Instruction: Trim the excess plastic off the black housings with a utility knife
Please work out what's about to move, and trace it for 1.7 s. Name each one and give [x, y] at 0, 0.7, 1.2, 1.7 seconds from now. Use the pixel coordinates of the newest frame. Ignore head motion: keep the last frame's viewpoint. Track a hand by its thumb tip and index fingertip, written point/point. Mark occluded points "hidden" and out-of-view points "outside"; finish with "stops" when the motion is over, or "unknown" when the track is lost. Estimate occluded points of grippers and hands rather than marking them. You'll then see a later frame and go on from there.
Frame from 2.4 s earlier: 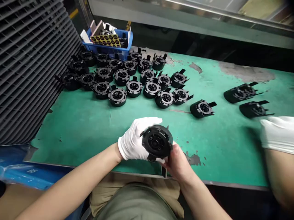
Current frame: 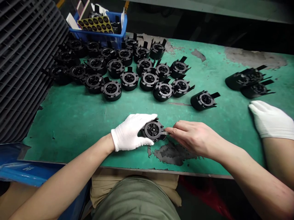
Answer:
slim metal utility knife: [165, 131] [171, 128] [166, 129] [167, 137]
right hand: [173, 133]/[167, 131] [177, 131]/[172, 127] [177, 136]/[169, 131] [174, 137]/[169, 136]

